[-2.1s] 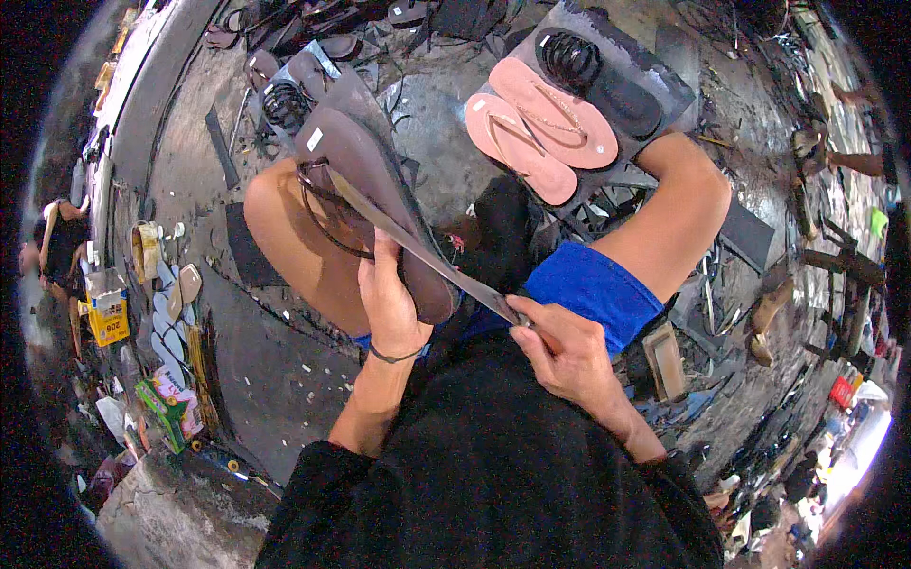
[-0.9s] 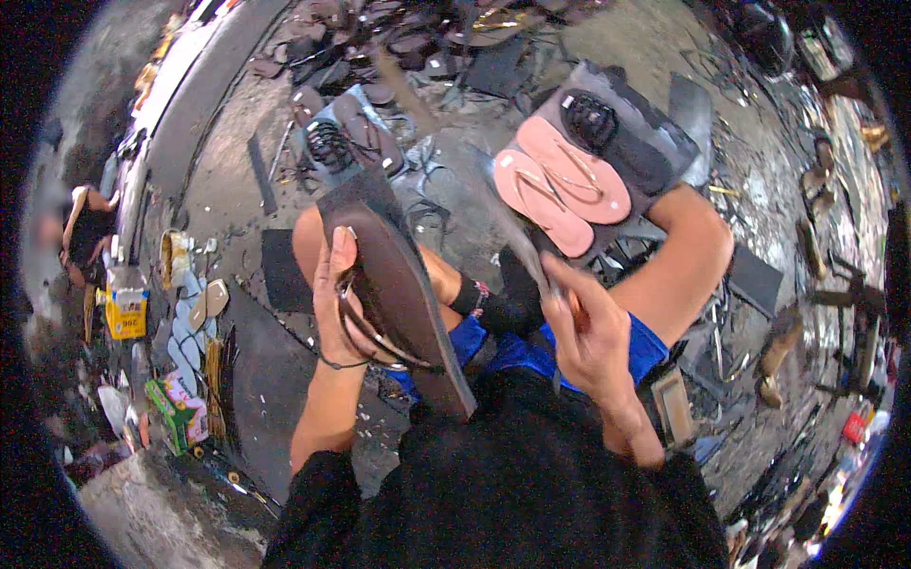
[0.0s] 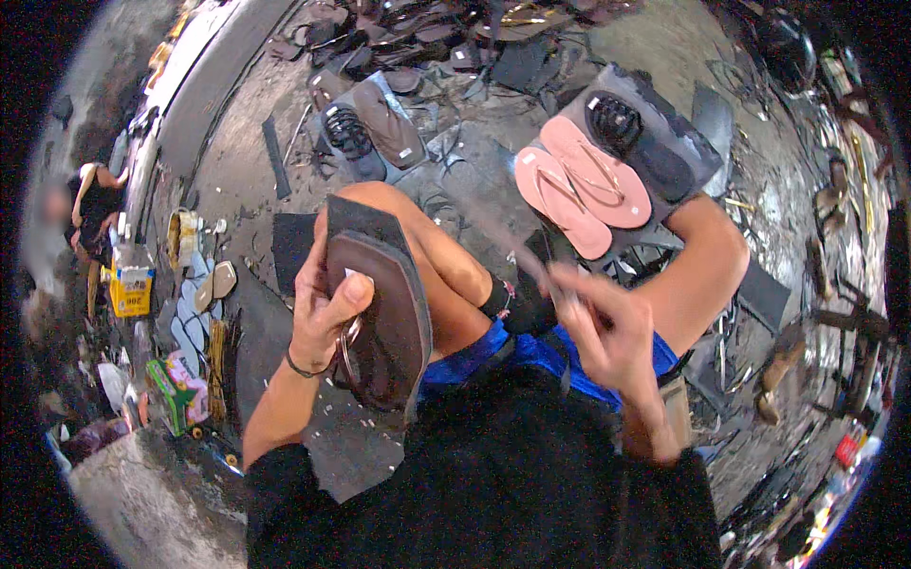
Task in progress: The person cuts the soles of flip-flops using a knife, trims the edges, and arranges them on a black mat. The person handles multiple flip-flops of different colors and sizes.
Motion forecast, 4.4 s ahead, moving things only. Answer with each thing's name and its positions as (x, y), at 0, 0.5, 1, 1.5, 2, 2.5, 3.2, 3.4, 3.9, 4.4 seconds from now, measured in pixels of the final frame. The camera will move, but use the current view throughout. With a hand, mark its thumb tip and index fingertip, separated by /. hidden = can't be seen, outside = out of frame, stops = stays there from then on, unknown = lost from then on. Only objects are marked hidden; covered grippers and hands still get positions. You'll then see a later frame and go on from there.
long knife with orange handle: (527, 262) (469, 344) (664, 169) (542, 307) (490, 288) (478, 302) (408, 199) (447, 154) (469, 270) (432, 280)
brown flip-flop: (379, 320) (433, 381) (391, 98) (434, 225) (417, 252) (407, 246) (409, 263) (419, 277) (409, 341) (426, 355)
left hand: (370, 284)/(368, 223) (439, 368)/(443, 310) (313, 235)/(329, 197) (448, 257)/(461, 229) (431, 289)/(453, 266) (398, 293)/(431, 277) (395, 308)/(434, 305) (423, 335)/(444, 327) (335, 236)/(370, 232) (361, 260)/(391, 253)
right hand: (559, 300)/(550, 268) (565, 389)/(560, 350) (663, 233)/(629, 210) (580, 381)/(591, 353) (530, 341)/(538, 309) (523, 359)/(532, 325) (460, 258)/(463, 223) (438, 182)/(444, 178) (526, 329)/(526, 296) (501, 323)/(505, 288)

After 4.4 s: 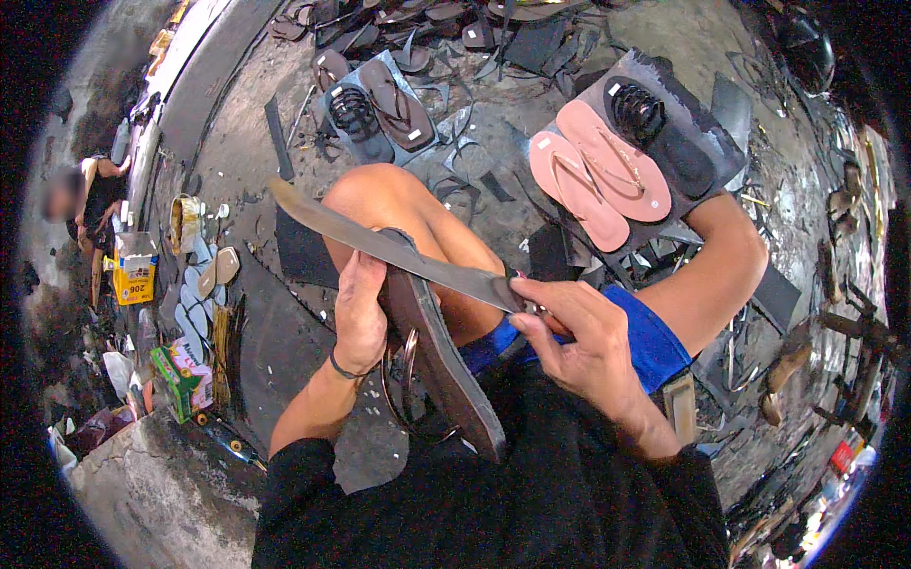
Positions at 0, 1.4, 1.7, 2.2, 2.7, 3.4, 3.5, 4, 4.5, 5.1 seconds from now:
long knife with orange handle: (441, 275) (630, 174) (532, 126) (601, 130) (577, 258) (547, 231) (549, 229) hidden hidden (590, 90)
pink flip-flop on black rubber sheet: hidden (150, 199) (327, 79) (478, 175) (467, 166) (462, 184) (464, 180) (466, 180) (458, 217) (484, 287)
brown flip-flop on black rubber sheet: hidden (208, 192) (426, 66) (524, 142) (516, 131) (509, 149) (508, 147) (510, 148) (537, 147) (537, 147)
left hand: (366, 252)/(398, 244) (150, 286)/(162, 276) (300, 190)/(316, 161) (511, 242)/(499, 212) (515, 208)/(511, 191) (511, 231)/(507, 218) (511, 230)/(506, 218) (511, 229)/(505, 217) (458, 346)/(443, 325) (459, 206)/(460, 189)
right hand: (513, 320)/(520, 284) (596, 210)/(586, 211) (505, 191)/(499, 188) (584, 162)/(581, 153) (585, 331)/(600, 309) (548, 252)/(561, 253) (548, 244)/(562, 241) (524, 207)/(528, 184) (477, 129)/(477, 155) (561, 128)/(534, 156)

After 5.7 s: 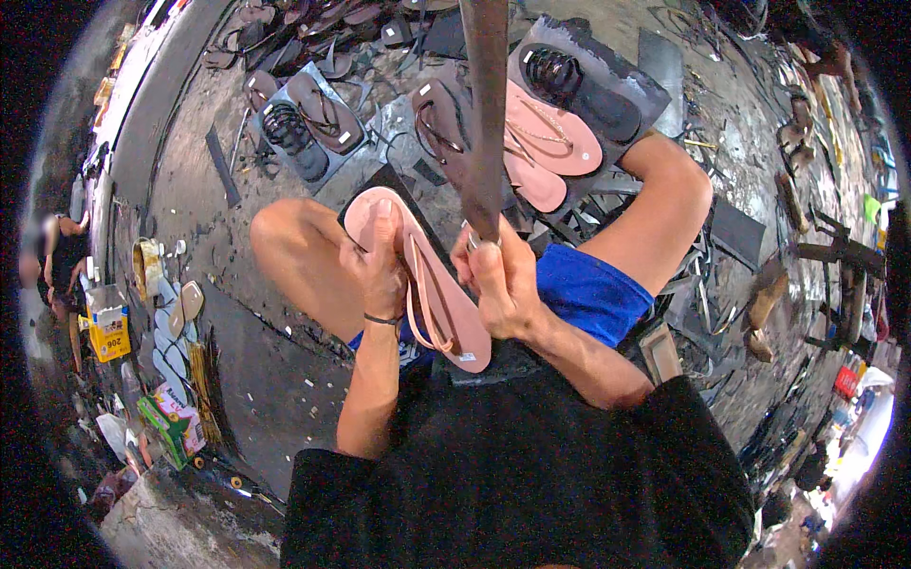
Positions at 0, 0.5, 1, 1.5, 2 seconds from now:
long knife with orange handle: (484, 156) (557, 164) (442, 129) (422, 302) (349, 226)
pink flip-flop on black rubber sheet: (421, 280) (391, 129) (396, 272) (367, 330) (370, 325)
left hand: (382, 209)/(378, 202) (295, 223)/(300, 194) (319, 199)/(321, 187) (288, 252)/(291, 218) (324, 249)/(316, 211)
right hand: (468, 248)/(461, 234) (523, 199)/(511, 209) (463, 236)/(476, 201) (496, 339)/(489, 311) (427, 259)/(422, 230)

